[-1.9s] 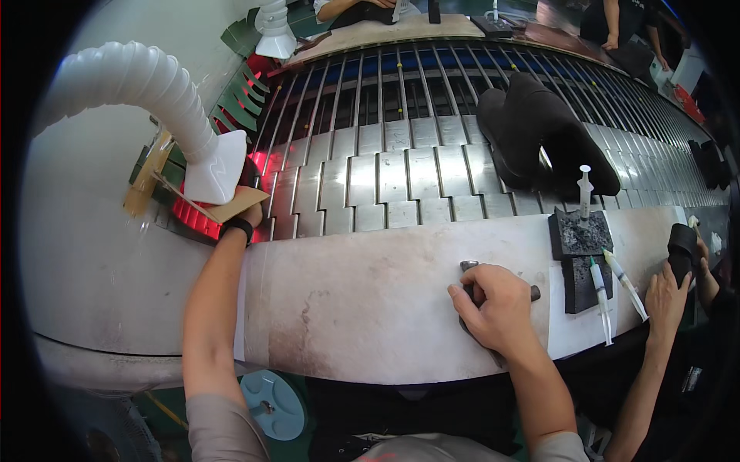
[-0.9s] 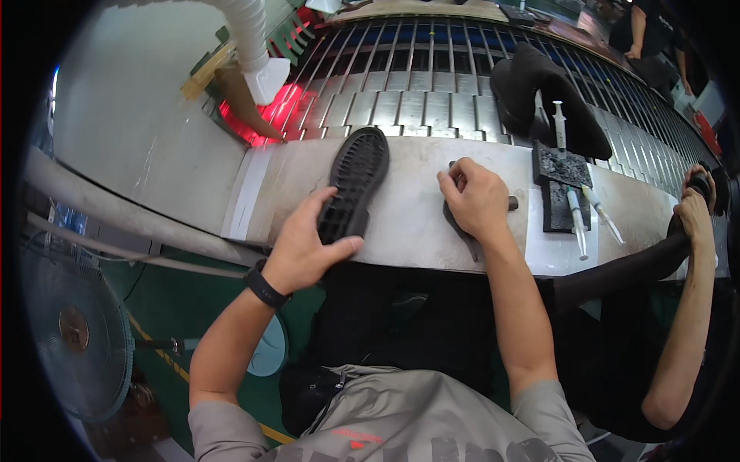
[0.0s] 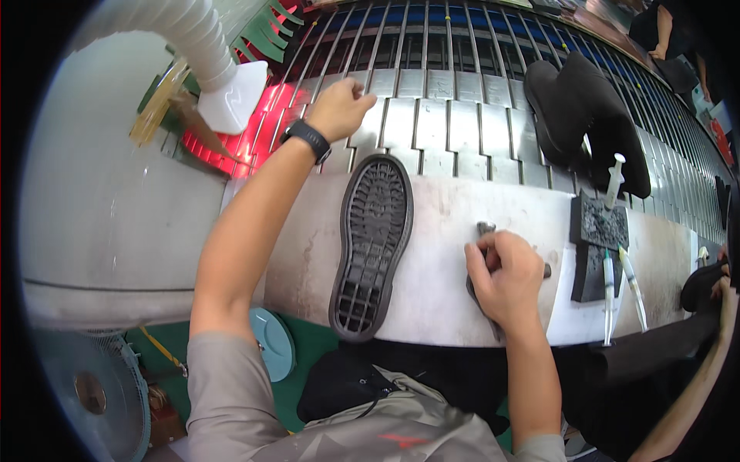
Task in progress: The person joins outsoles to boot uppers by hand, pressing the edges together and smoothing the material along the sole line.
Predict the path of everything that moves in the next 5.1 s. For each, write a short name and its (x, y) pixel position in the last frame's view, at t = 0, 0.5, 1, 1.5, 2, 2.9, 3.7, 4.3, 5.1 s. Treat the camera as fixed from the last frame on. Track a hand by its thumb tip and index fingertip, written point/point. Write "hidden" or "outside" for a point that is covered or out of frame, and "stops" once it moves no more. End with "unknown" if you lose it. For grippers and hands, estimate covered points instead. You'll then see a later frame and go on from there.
dark suede zippered boot upper: hidden hidden (283, 41) (339, 28) (226, 82) (344, 368) (471, 408) (457, 428) (430, 433)
left hand: (371, 94)/(358, 86) (296, 32)/(289, 34) (281, 59)/(266, 48) (320, 39)/(309, 15) (180, 140)/(172, 94) (287, 425)/(320, 361) (406, 434)/(413, 396) (449, 429)/(469, 375) (426, 439)/(451, 401)
right hand: (473, 247)/(486, 250) (469, 274)/(485, 263) (462, 272)/(481, 254) (458, 259)/(474, 249) (413, 390)/(420, 384) outside/(476, 400) (468, 397)/(426, 393) (495, 365)/(452, 347) (474, 350)/(440, 355)

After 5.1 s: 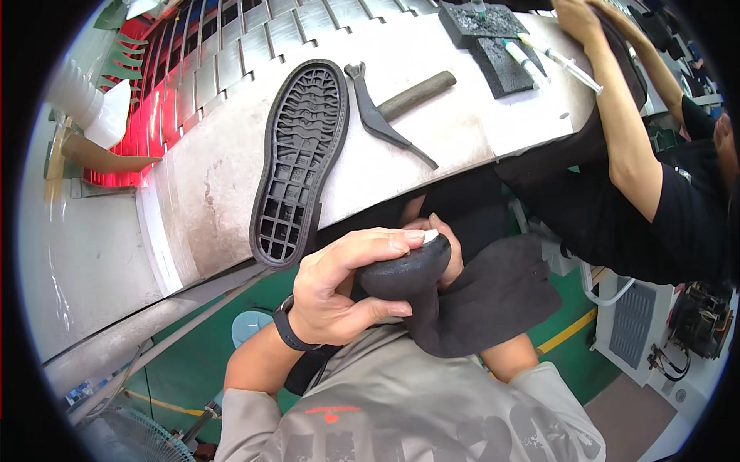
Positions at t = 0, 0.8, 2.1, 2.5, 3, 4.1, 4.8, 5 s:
black rubber outsole: (299, 162) (306, 184) (295, 241) (299, 242) (287, 238) hidden (300, 235) (301, 249)
dark suede zippered boot upper: (425, 312) (425, 262) (438, 259) (402, 306) (391, 306) (390, 305) (403, 300) (372, 306)
left hand: (409, 310)/(401, 239) (313, 90)/(305, 61) (165, 234)/(248, 160) (182, 225)/(283, 157) (191, 235)/(295, 171) unknown
right hand: (435, 210)/(401, 230) (430, 209)/(398, 214) (437, 215)/(397, 227) (427, 264)/(380, 291) (403, 254)/(355, 278) (403, 254)/(354, 273) (407, 252)/(363, 275) (402, 251)/(360, 278)

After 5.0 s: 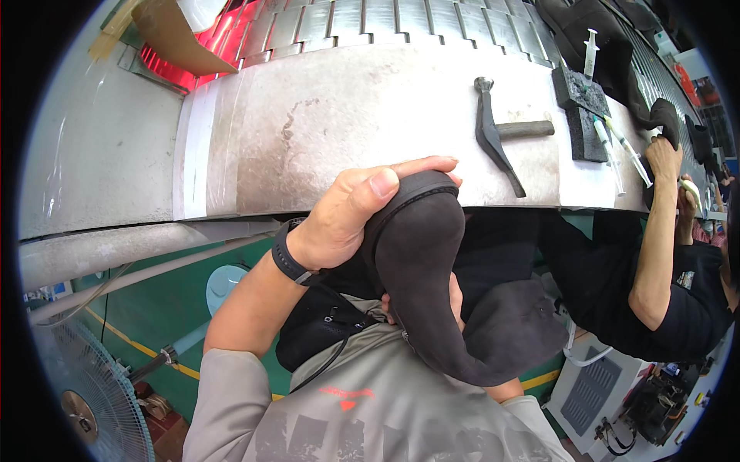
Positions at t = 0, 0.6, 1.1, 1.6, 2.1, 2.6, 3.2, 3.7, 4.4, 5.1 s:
black rubber outsole: (382, 222) (428, 207) (424, 225) (461, 218) (473, 227) (480, 222) (506, 42) (495, 35) (510, 33) outside
dark suede zippered boot upper: (425, 300) (449, 301) (452, 305) (473, 304) (491, 302) (493, 300) (419, 82) (425, 61) (438, 59) (425, 62)
left hand: (388, 159)/(448, 161) (430, 214)/(443, 165) (442, 240)/(443, 173) (466, 240)/(500, 152) (469, 249)/(488, 182) (462, 250)/(478, 201) (459, 123)/outside (444, 106)/outside (458, 116)/outside (456, 104)/(393, 1)
right hand: (444, 258)/(399, 271) (452, 266)/(409, 279) (455, 270)/(414, 281) (452, 271)/(413, 278) (453, 285)/(416, 290) (464, 273)/(429, 279) (429, 146)/(450, 121) outside outside outside

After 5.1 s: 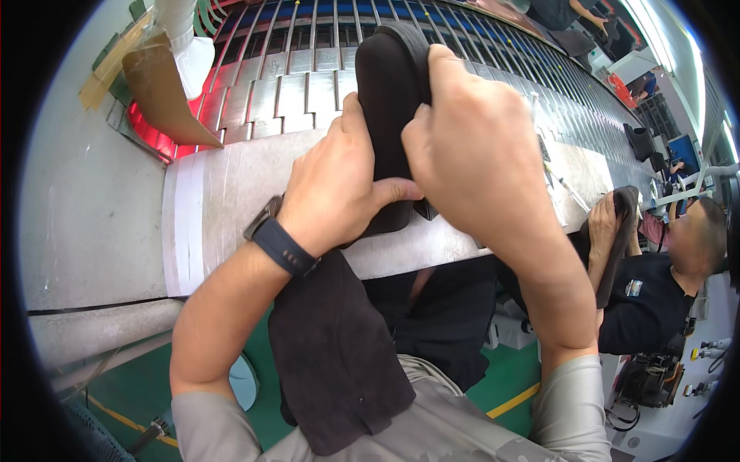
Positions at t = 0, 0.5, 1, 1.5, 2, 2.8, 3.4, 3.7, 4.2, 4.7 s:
black rubber outsole: (419, 75) (414, 123) (415, 122) (406, 108) (406, 107) (437, 147) (491, 209) (408, 248) (378, 219) (380, 211)
dark suede zippered boot upper: (387, 156) (371, 160) (371, 156) (367, 151) (365, 154) (385, 148) (406, 232) (355, 270) (328, 245) (332, 247)
left hand: (409, 183)/(358, 94) (391, 174)/(365, 86) (396, 176)/(367, 94) (390, 170)/(362, 94) (389, 170)/(353, 101) (397, 209)/(342, 100) (397, 248)/(350, 172) (328, 241)/(316, 178) (313, 196)/(283, 154) (361, 207)/(324, 186)
right hand: (420, 104)/(430, 65) (400, 139)/(409, 102) (408, 127)/(411, 101) (397, 121)/(396, 94) (395, 131)/(409, 98) (357, 22)/(337, 44) (393, 280)/(440, 120) (426, 342)/(428, 281) (400, 302)/(411, 234) (377, 275)/(385, 209)

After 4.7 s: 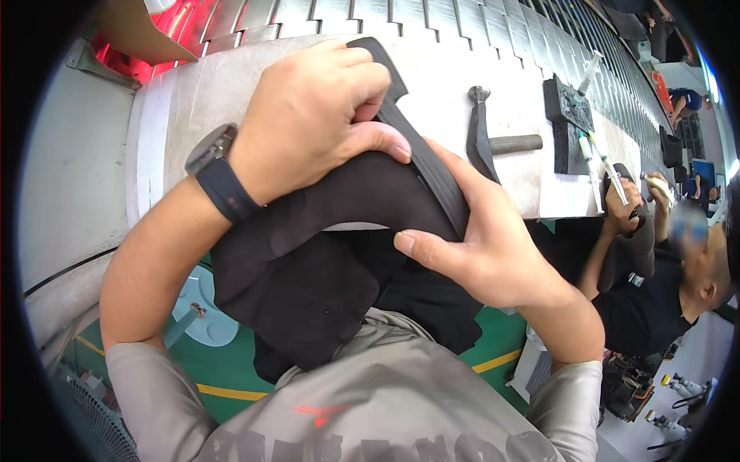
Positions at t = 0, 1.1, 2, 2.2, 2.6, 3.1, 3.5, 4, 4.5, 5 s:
black rubber outsole: (419, 150) (487, 66) (502, 55) (511, 56) (515, 53) (546, 61) (573, 83) (641, 281) (604, 216) (598, 131)
dark suede zippered boot upper: (347, 191) (346, 93) (387, 53) (403, 61) (411, 69) (454, 81) (488, 119) (575, 312) (486, 277) (474, 191)
left hand: (393, 141)/(346, 107) (383, 76)/outside (498, 72)/outside (512, 79)/outside (461, 18)/outside (470, 67)/outside (477, 92)/outside (451, 367)/(607, 215) (452, 329)/(463, 140) (456, 282)/(380, 111)
right hand: (404, 235)/(422, 147) (485, 82)/(464, 37) outside outside outside outside (641, 18)/outside (634, 345)/(657, 165) (702, 201)/(613, 23) (687, 68)/outside

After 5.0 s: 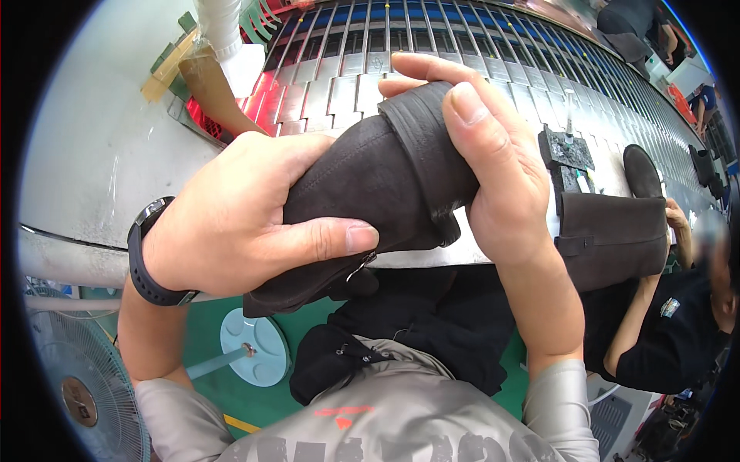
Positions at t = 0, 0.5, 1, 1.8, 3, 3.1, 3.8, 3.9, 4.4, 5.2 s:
black rubber outsole: (434, 156) (432, 177) (429, 168) (470, 291) (435, 324) (436, 325) (418, 265) (396, 238) (396, 244) (397, 231)
dark suede zippered boot upper: (358, 196) (356, 237) (355, 226) (410, 317) (386, 320) (383, 316) (360, 234) (355, 219) (354, 216) (355, 209)
left hand: (364, 240)/(347, 176) (369, 285)/(362, 179) (363, 283)/(357, 174) (380, 368)/(390, 254) (374, 365)/(385, 315) (369, 364)/(384, 313) (409, 327)/(359, 252) (373, 291)/(348, 222) (385, 291)/(359, 212) (375, 285)/(362, 219)
right hand: (444, 87)/(403, 64) (417, 278)/(406, 255) (423, 265)/(425, 232) (522, 399)/(471, 218) (468, 406)/(457, 376) (464, 406)/(454, 376) (406, 308)/(400, 241) (421, 269)/(400, 219) (407, 243)/(393, 228) (417, 232)/(404, 178)

